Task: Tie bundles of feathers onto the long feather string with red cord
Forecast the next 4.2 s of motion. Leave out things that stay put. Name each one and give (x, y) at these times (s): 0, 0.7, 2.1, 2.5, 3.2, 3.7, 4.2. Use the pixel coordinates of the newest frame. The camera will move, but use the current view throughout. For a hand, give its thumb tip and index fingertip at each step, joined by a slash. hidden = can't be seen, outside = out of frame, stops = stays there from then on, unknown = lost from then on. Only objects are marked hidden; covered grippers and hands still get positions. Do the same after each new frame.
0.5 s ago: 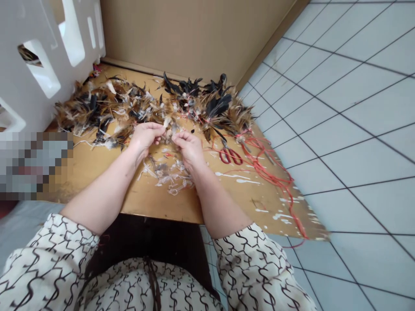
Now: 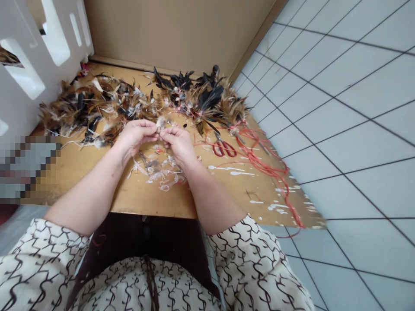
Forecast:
small grey-brown feather bundle: (163, 129) (169, 123) (172, 118) (169, 119) (162, 127) (167, 126) (168, 125)
left hand: (159, 129)/(156, 128) (160, 131)/(158, 130) (160, 140)/(158, 137) (157, 127)/(154, 128) (161, 133)/(159, 130) (161, 140)/(162, 136) (164, 137)/(162, 137)
right hand: (158, 133)/(161, 135) (165, 127)/(169, 129) (167, 124)/(170, 126) (164, 127)/(167, 129) (152, 133)/(158, 137) (155, 131)/(160, 131) (157, 128)/(162, 131)

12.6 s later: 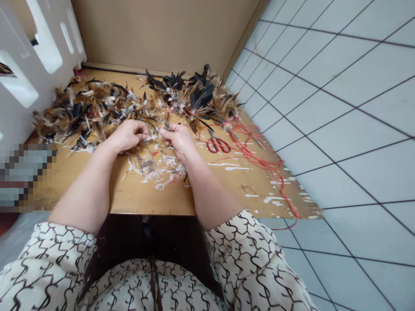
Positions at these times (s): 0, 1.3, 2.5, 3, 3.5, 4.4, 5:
small grey-brown feather bundle: (166, 124) (173, 123) (175, 121) (174, 121) (178, 121) (173, 121) (184, 119)
long string of brown and black feathers: (90, 112) (91, 109) (94, 105) (87, 120) stops
left hand: (144, 137)/(146, 139) (136, 124)/(143, 122) (145, 118)/(149, 117) (117, 116)/(125, 120) (163, 118)/(161, 112) (137, 128)/(144, 123) (158, 123)/(157, 122)
right hand: (153, 126)/(163, 132) (159, 124)/(169, 130) (166, 125)/(172, 130) (161, 122)/(171, 129) (167, 121)/(173, 129) (163, 124)/(170, 129) (172, 118)/(179, 125)

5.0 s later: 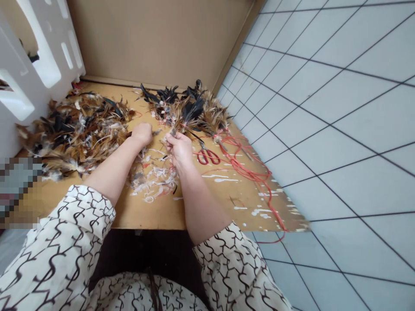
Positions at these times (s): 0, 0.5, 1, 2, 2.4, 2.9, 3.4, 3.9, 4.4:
small grey-brown feather bundle: (172, 132) (152, 137) stops
left hand: (149, 135)/(149, 133) (140, 145)/(141, 146) (148, 139)/(146, 140) (154, 143)/(149, 144) (155, 143)/(150, 144) (156, 144)/(151, 146) (141, 138)/(140, 139) (114, 139)/(114, 139) (133, 146)/(136, 144)
right hand: (162, 131)/(168, 138) (146, 146)/(152, 147) (150, 137)/(155, 138) (147, 139)/(154, 141) stops

